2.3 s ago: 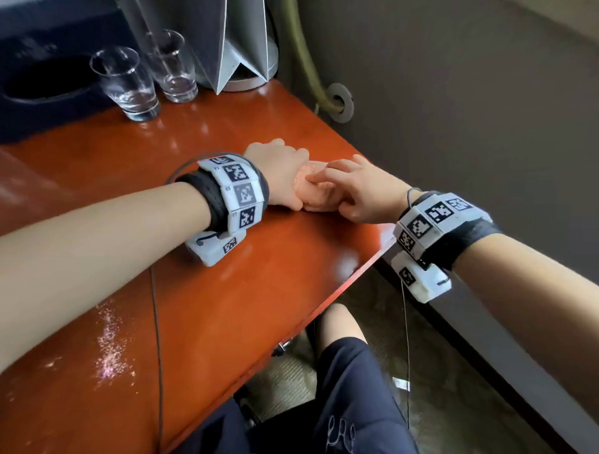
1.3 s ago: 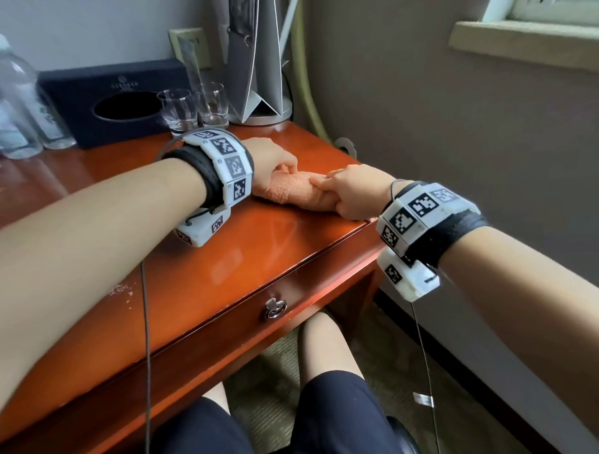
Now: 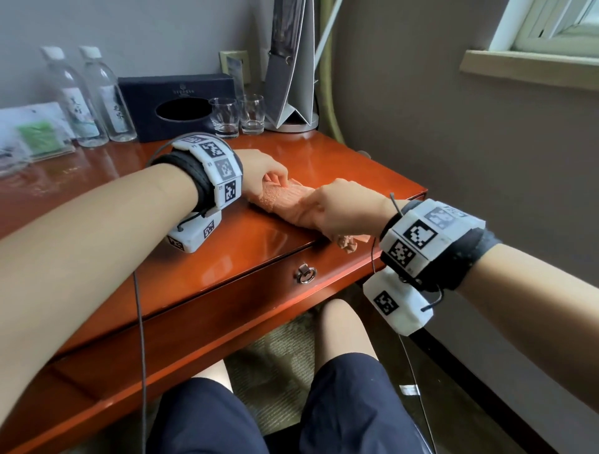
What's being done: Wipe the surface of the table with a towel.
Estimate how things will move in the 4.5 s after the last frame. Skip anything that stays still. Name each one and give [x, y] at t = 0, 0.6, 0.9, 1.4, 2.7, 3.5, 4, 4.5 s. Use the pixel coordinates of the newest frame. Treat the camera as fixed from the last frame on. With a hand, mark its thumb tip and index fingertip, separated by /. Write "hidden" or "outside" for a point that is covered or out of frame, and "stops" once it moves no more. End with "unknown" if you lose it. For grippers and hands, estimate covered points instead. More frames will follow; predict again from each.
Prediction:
orange towel: [298, 204] [304, 211] [297, 214] [271, 223] [203, 246] [148, 260] [124, 268] [124, 269]
left hand: [257, 194]/[284, 185] [276, 209]/[306, 188] [268, 205]/[295, 191] [240, 208]/[268, 197] [167, 223]/[203, 215] [114, 240]/[149, 228] [93, 248]/[130, 235] [85, 247]/[130, 234]
right hand: [311, 211]/[299, 207] [345, 213]/[315, 218] [331, 220]/[304, 224] [292, 235]/[269, 234] [216, 251]/[194, 263] [152, 264]/[132, 279] [121, 268]/[101, 281] [133, 256]/[104, 288]

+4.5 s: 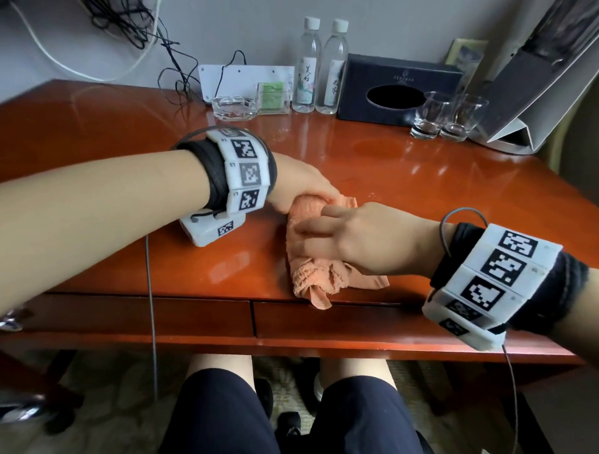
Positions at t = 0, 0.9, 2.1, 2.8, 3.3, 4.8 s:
orange towel: [318, 245] [431, 185] [389, 208] [355, 208] [332, 210] [297, 197]
left hand: [293, 210]/[325, 211] [424, 132]/[456, 131] [362, 174]/[385, 177] [330, 174]/[351, 176] [306, 175]/[329, 177] [260, 167]/[292, 155]
right hand: [342, 244]/[302, 256] [459, 182]/[432, 189] [400, 199]/[366, 195] [362, 201]/[328, 197] [339, 205]/[303, 200] [330, 196]/[304, 173]

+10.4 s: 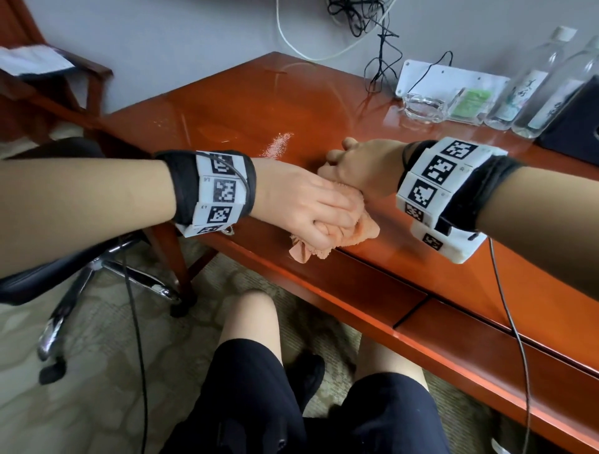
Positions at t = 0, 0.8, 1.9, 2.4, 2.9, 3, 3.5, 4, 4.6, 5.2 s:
orange towel: hidden [346, 194] [307, 185] [289, 176] [270, 165] [266, 162] [248, 154] [240, 153] [232, 155] [212, 147]

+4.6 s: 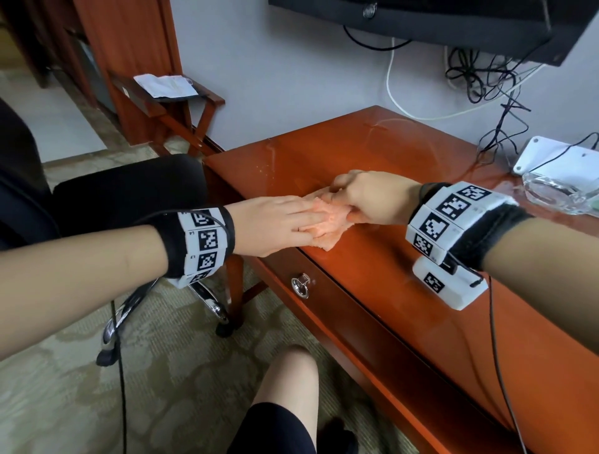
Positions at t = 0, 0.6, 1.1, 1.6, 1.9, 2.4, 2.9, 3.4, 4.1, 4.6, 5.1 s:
orange towel: [326, 218] [307, 204] [296, 195] [281, 184] [273, 178] [262, 169] [255, 162] [252, 156] [262, 158] [266, 178] [259, 174]
left hand: [272, 244]/[297, 236] [255, 231]/[281, 222] [247, 219]/[269, 212] [232, 204]/[262, 197] [227, 198]/[254, 189] [223, 185]/[239, 186] [215, 172]/[233, 174] [215, 161]/[232, 165] [245, 169]/[250, 145] [246, 192]/[257, 168] [238, 183]/[251, 167]
right hand: [344, 214]/[320, 200] [327, 198]/[318, 194] [313, 188]/[306, 184] [298, 178]/[297, 175] [287, 170]/[286, 168] [277, 162]/[274, 160] [270, 155]/[266, 152] [267, 148]/[263, 147] [282, 164]/[264, 142] [289, 187]/[273, 161] [279, 187]/[267, 161]

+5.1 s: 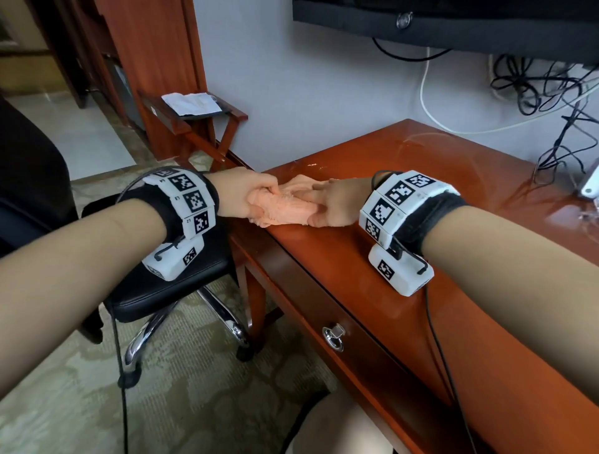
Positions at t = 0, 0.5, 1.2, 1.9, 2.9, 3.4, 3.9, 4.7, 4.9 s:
orange towel: [285, 204] [270, 188] [281, 210] [290, 200] [315, 175] [324, 166] [328, 158] [357, 141] [382, 143]
left hand: [262, 214]/[276, 196] [242, 185]/[261, 173] [248, 203]/[273, 184] [259, 201]/[282, 186] [287, 176]/[303, 160] [298, 167]/[306, 153] [305, 148]/[312, 141] [328, 141]/[336, 122] [353, 147]/[355, 119]
right hand: [307, 219]/[294, 189] [295, 203]/[281, 174] [303, 227]/[298, 195] [324, 218]/[307, 187] [345, 192]/[323, 167] [349, 165]/[336, 149] [342, 156]/[337, 149] [391, 149]/[363, 121] [425, 145]/[390, 110]

